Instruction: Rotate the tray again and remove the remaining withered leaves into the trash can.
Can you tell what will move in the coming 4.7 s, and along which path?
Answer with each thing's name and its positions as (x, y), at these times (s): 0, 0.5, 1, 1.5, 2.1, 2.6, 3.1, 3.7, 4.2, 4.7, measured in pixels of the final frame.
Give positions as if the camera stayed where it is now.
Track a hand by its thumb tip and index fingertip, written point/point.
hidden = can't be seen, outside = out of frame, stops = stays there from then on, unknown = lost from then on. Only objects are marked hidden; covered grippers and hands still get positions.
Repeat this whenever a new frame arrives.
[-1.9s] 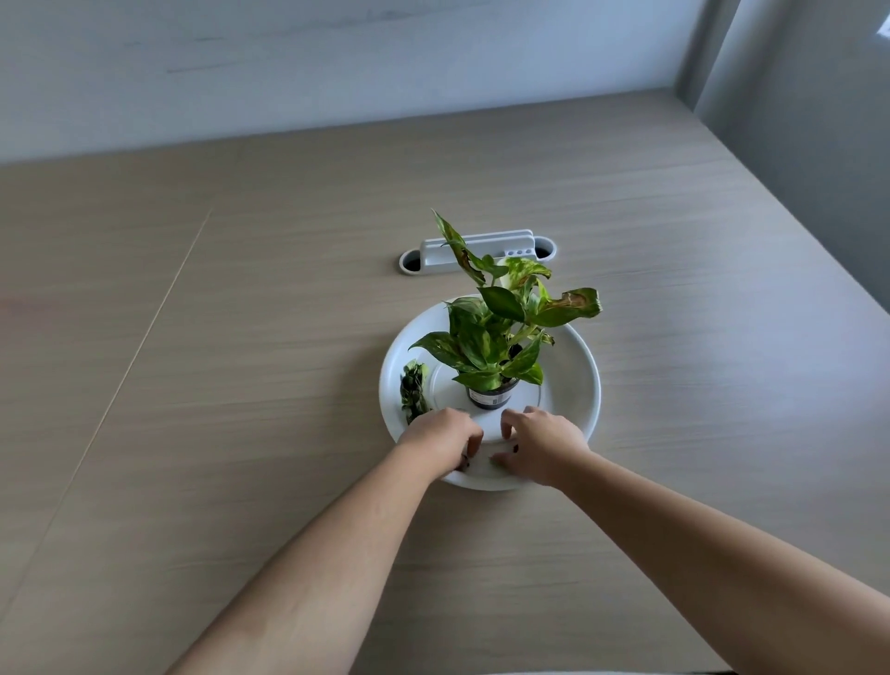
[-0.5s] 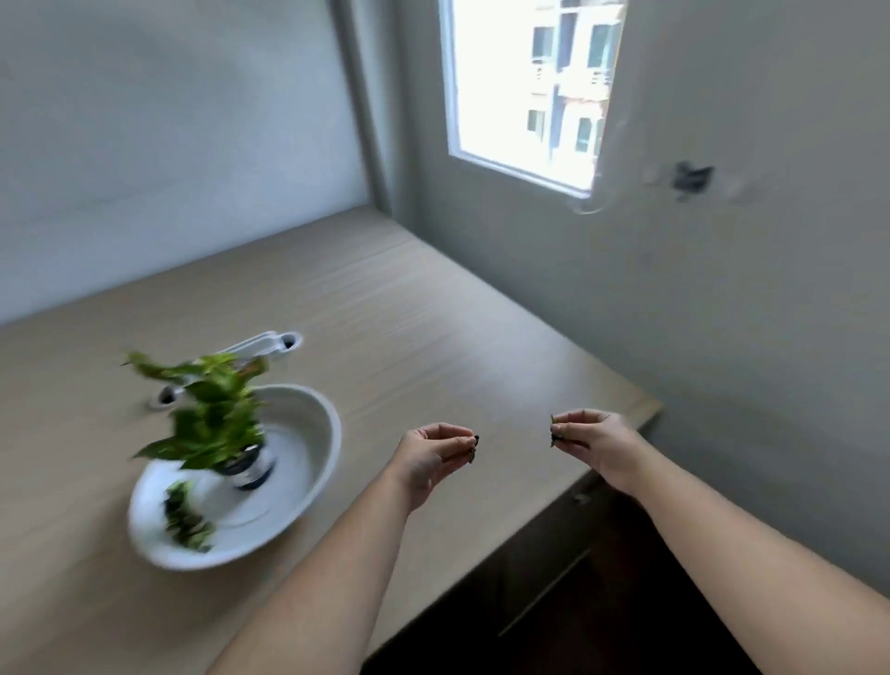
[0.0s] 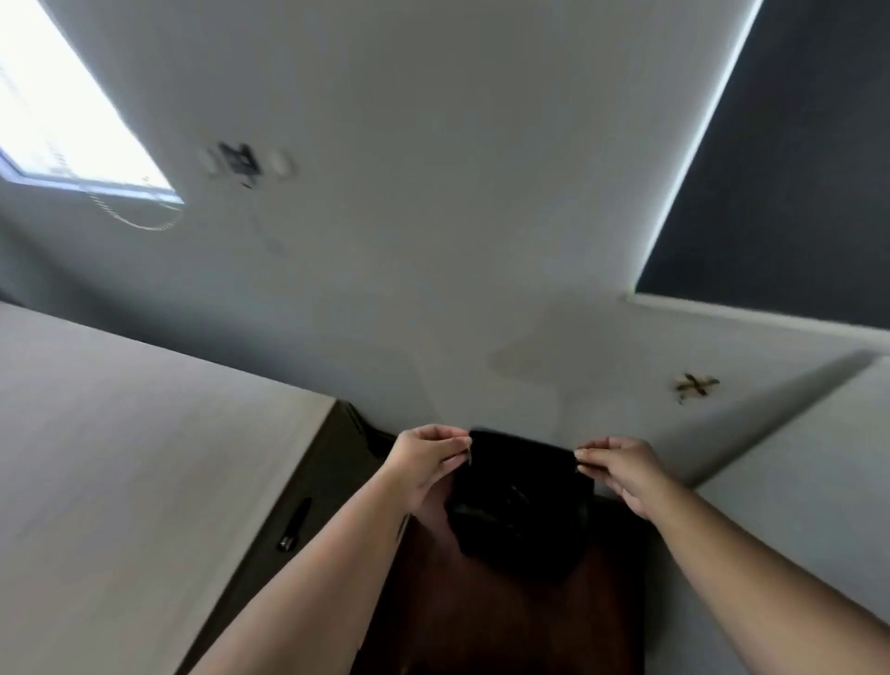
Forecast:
dark withered leaf bits: (469, 454) (486, 499) hidden hidden hidden hidden hidden hidden hidden hidden
small withered leaf scrap: (576, 455) (565, 514) hidden hidden hidden hidden hidden hidden hidden hidden
left hand: (468, 445)/(466, 439) (483, 497)/(485, 494) (476, 465)/(470, 472) (209, 504)/(216, 504) outside outside outside outside outside outside
right hand: (575, 457)/(582, 452) (562, 524)/(564, 520) (557, 485)/(554, 488) (315, 439)/(314, 446) outside outside outside outside outside outside

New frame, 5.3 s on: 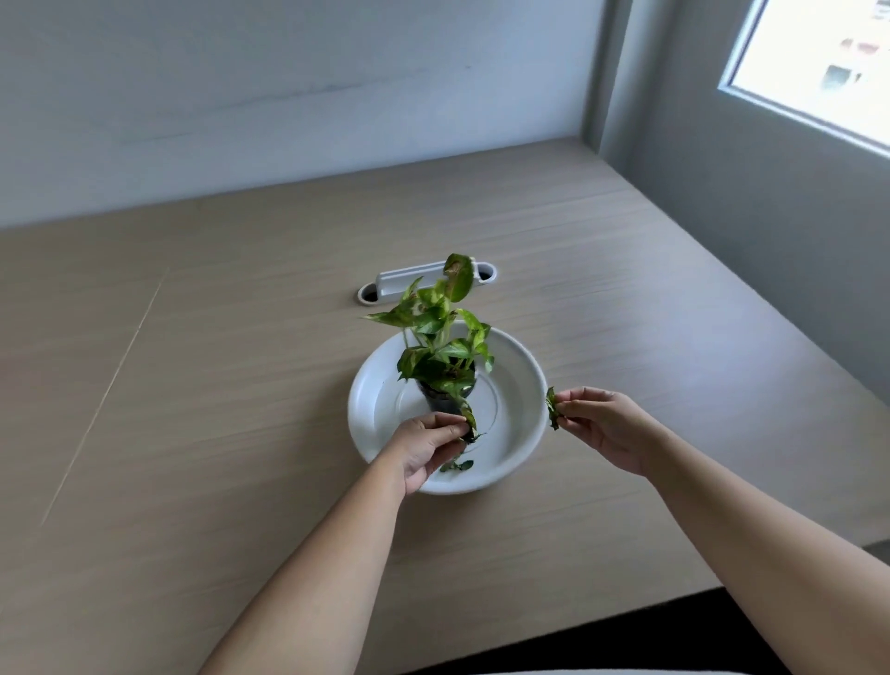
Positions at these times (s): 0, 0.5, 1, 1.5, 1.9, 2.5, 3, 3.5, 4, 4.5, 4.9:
withered leaf bunch with curved tip: (469, 425) outside outside outside hidden hidden hidden hidden hidden hidden hidden
green withered leaf bunch: (553, 408) outside outside outside hidden hidden hidden hidden hidden hidden hidden
small dark green leaf scraps: (458, 465) (458, 465) (458, 465) (458, 465) (458, 465) (458, 465) (458, 465) (462, 463) (461, 467) (467, 471) (443, 440)
tiny dark leaf scrap: (463, 429) (463, 429) (463, 429) (463, 429) (463, 429) (463, 429) (463, 429) (463, 429) (458, 444) (503, 424) (499, 418)
left hand: (464, 432)/(464, 423) outside outside outside outside (751, 475)/(747, 478) (429, 481)/(428, 473) (434, 463)/(445, 462) (426, 465)/(427, 455) (448, 457)/(469, 460) (432, 437)/(434, 437)
right hand: (558, 407)/(556, 400) outside outside outside outside outside (535, 437)/(514, 439) (478, 448)/(456, 431) (468, 440)/(465, 448) (514, 421)/(503, 420) (509, 416)/(498, 415)

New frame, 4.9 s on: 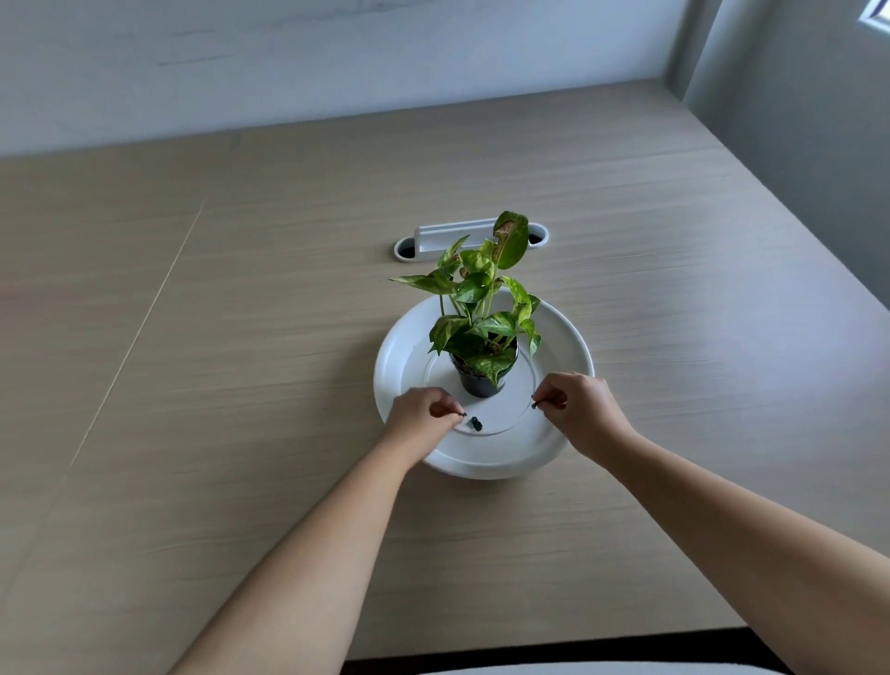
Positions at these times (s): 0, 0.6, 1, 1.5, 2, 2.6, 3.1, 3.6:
small dark green leaf scraps: (471, 420) (481, 438) (484, 435) (491, 451) (459, 411) (875, 512) outside hidden
tiny dark leaf scrap: (535, 404) (533, 411) (543, 410) (545, 406) (541, 395) outside outside hidden
left hand: (459, 416)/(462, 416) (473, 434)/(479, 436) (476, 431)/(485, 432) (485, 437)/(497, 445) (458, 407)/(457, 401) (876, 511)/outside outside outside
right hand: (547, 403)/(534, 401) (544, 413)/(532, 411) (555, 412)/(542, 411) (556, 407)/(544, 405) (547, 400)/(541, 397) outside outside outside

